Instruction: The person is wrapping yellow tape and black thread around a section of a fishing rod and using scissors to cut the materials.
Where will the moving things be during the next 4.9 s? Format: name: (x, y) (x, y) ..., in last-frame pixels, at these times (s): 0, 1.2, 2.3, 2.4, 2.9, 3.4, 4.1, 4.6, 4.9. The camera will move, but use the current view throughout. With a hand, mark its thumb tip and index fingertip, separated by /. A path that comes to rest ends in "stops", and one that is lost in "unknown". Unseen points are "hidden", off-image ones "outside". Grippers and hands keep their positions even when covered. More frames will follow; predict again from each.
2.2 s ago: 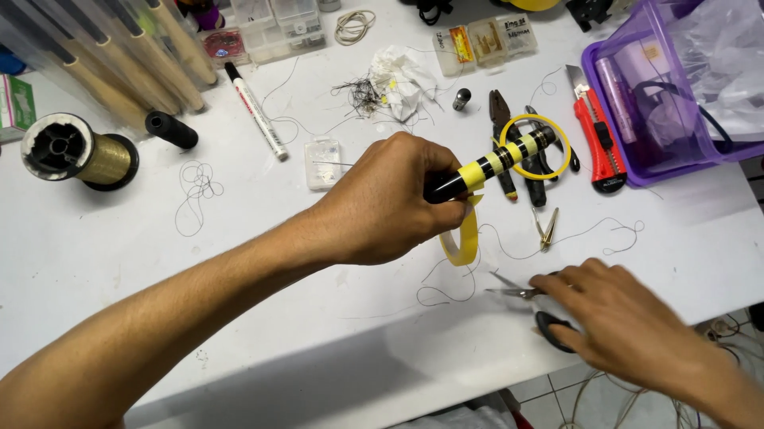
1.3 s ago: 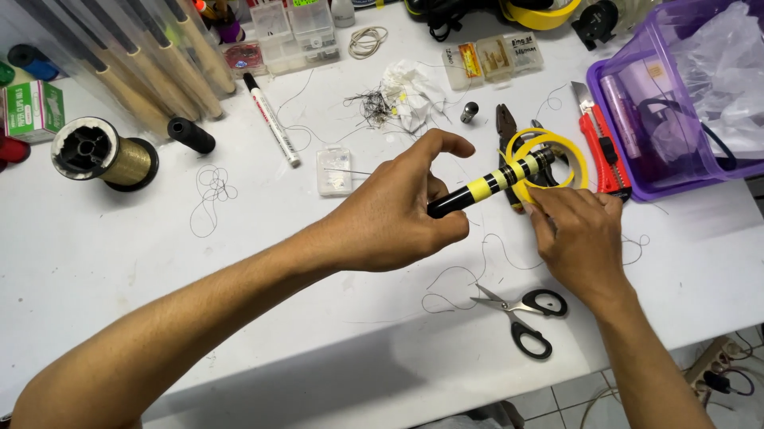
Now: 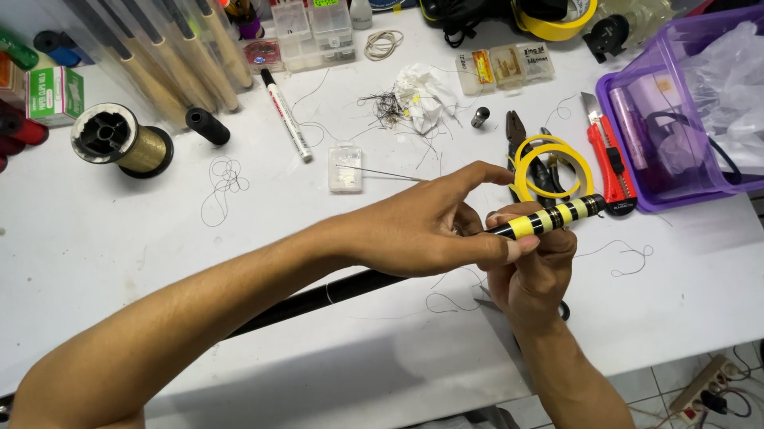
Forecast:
black fishing rod with yellow bands: (358, 285) (236, 339) (234, 341) (235, 339) (242, 337) (253, 332) (508, 199) (510, 199) (564, 184)
medium-width yellow tape roll: (554, 176) (554, 176) (554, 176) (554, 176) (554, 176) (554, 176) (551, 178) (584, 253) (559, 247)
left hand: (516, 249)/(511, 184) (397, 306)/(398, 297) (397, 311)/(392, 296) (398, 310)/(392, 295) (408, 287)/(399, 276) (436, 313)/(415, 256) (518, 209)/(516, 199) (506, 208)/(523, 187) (504, 212)/(551, 176)
right hand: (521, 235)/(501, 224) (479, 291)/(471, 257) (471, 297)/(460, 257) (471, 291)/(462, 259) (479, 280)/(470, 256) (572, 234)/(554, 217) (523, 212)/(551, 206) (619, 257)/(600, 262) (588, 264)/(574, 276)

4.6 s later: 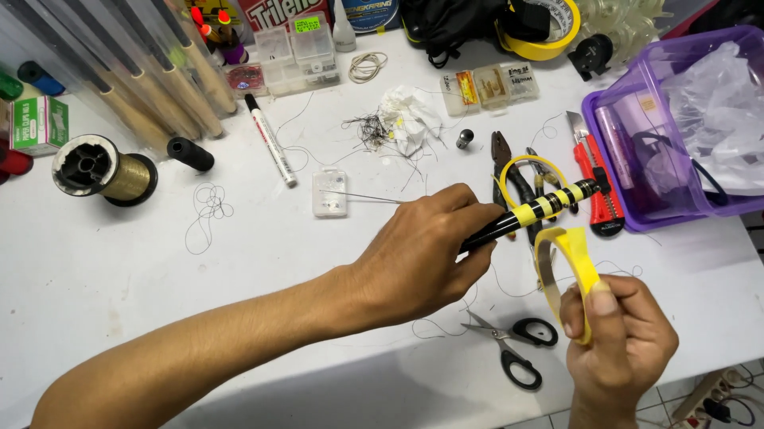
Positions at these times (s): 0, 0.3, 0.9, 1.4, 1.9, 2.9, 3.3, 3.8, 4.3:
black fishing rod with yellow bands: (487, 234) (540, 220) (498, 234) (494, 240) (511, 241) (513, 252) (512, 253) (502, 238) (500, 242)
black-handled scissors: (511, 342) (511, 342) (511, 342) (511, 342) (511, 342) (511, 342) (511, 342) (514, 345) (650, 281)
medium-width yellow tape roll: (566, 284) (541, 279) (541, 277) (546, 278) (540, 262) (542, 268) (524, 289) (516, 285) (515, 281)
left hand: (483, 243)/(500, 221) (482, 245)/(526, 213) (483, 247)/(537, 225) (482, 254)/(539, 231) (494, 260)/(542, 233) (545, 252)/(508, 273) (531, 272)/(534, 268) (524, 263)/(523, 262) (516, 267)/(523, 264)
right hand: (600, 291)/(583, 294) (568, 300)/(556, 309) (568, 294)/(554, 301) (571, 294)/(557, 300) (544, 274)/(540, 292) (549, 277)/(537, 280) (552, 302)/(542, 272) (537, 374)/(518, 329) (696, 323)/(661, 250)

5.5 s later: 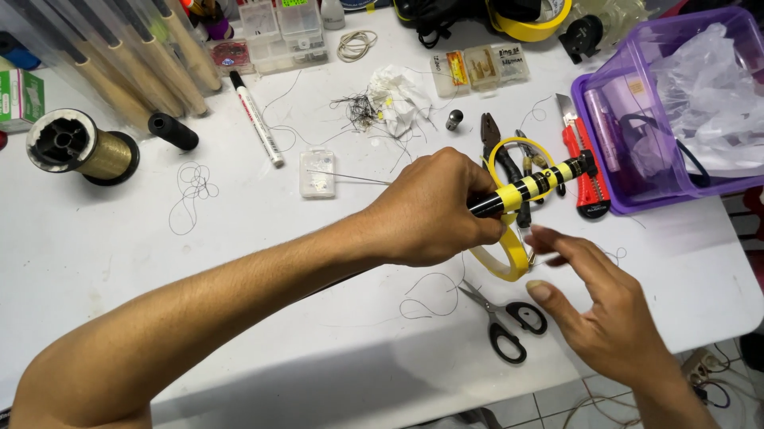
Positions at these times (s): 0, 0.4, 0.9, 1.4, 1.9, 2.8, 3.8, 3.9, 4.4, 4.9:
black fishing rod with yellow bands: (485, 206) (539, 176) (504, 213) (371, 296) (432, 248) (187, 337) (186, 325) (187, 323) (185, 328) (194, 326)
medium-width yellow tape roll: (499, 249) (534, 176) (522, 170) stops
left hand: (495, 229)/(495, 231) (531, 183)/(495, 202) (526, 160)/(497, 169) (550, 170)/(526, 208) (428, 220)/(404, 248) (366, 306)/(350, 261) (350, 286)/(342, 268) (348, 286)/(342, 270) (351, 288)/(343, 274) (360, 289)/(350, 262)
right hand: (530, 291)/(530, 240) (514, 224)/(522, 212) (531, 221)/(508, 215) (546, 239)/(507, 222) (523, 210)/(503, 201) (487, 246)/(473, 220) (437, 254)/(434, 232) (436, 254)/(433, 233) (433, 263)/(431, 237) (437, 265)/(432, 242)

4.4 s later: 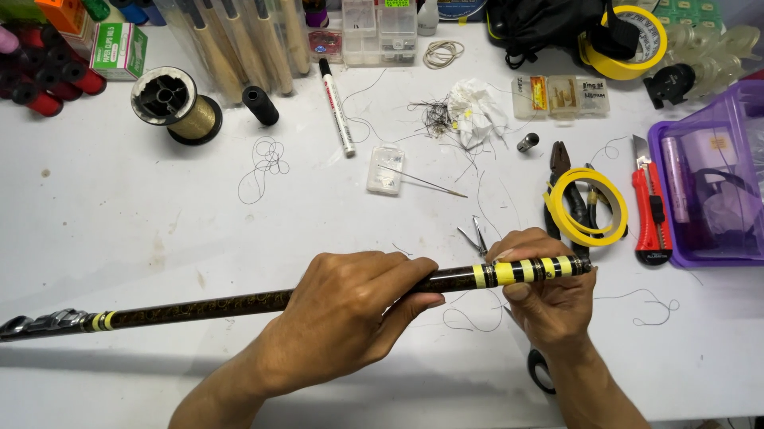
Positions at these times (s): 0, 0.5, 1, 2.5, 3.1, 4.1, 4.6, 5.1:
black fishing rod with yellow bands: (269, 302) (278, 301) (285, 306) (296, 307) (298, 305) (265, 280) (266, 295) (270, 302)
left hand: (436, 294)/(425, 279) (447, 297)/(437, 269) (459, 311)/(447, 275) (469, 305)/(451, 277) (471, 302)/(449, 277) (428, 250)/(428, 237) (434, 273)/(438, 259) (445, 287)/(440, 266)
right hand: (511, 285)/(510, 258) (515, 287)/(511, 263) (530, 306)/(523, 269) (528, 302)/(523, 281) (524, 297)/(519, 276) unknown

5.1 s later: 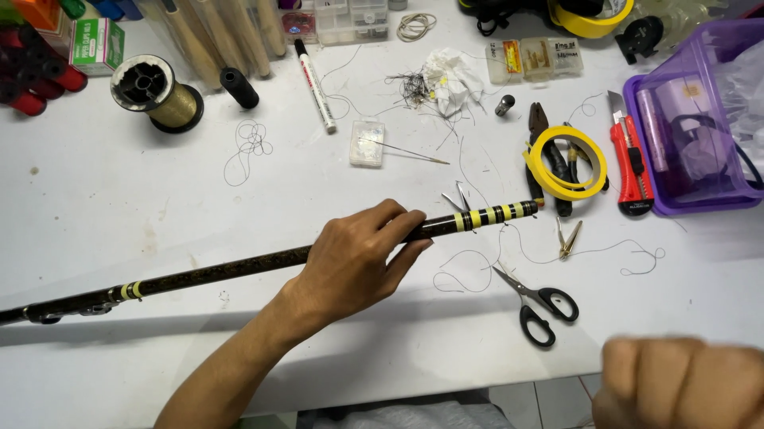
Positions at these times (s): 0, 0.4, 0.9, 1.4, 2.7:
black fishing rod with yellow bands: (257, 265) (243, 282) (226, 281) (221, 292) (204, 306)
left hand: (426, 242)/(420, 221) (420, 254)/(418, 247) (391, 249)/(401, 238) (395, 261)/(404, 250) (389, 265)/(399, 271)
right hand: (735, 412)/(728, 425) (577, 222)/(557, 212) (525, 212)/(505, 210) (514, 244)/(499, 230) (553, 277)/(544, 239)

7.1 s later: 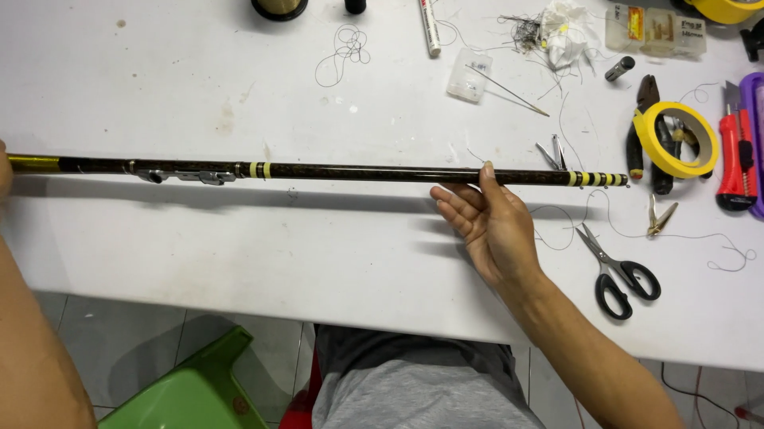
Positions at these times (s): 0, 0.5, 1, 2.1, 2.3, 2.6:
black fishing rod with yellow bands: (313, 172) (295, 166) (303, 150) (233, 156) stops
right hand: (490, 172)/(461, 178) (466, 157)/(439, 174) (459, 128)/(436, 152) (466, 258)/(438, 266) (534, 270)/(496, 276) (657, 272)/(607, 269)

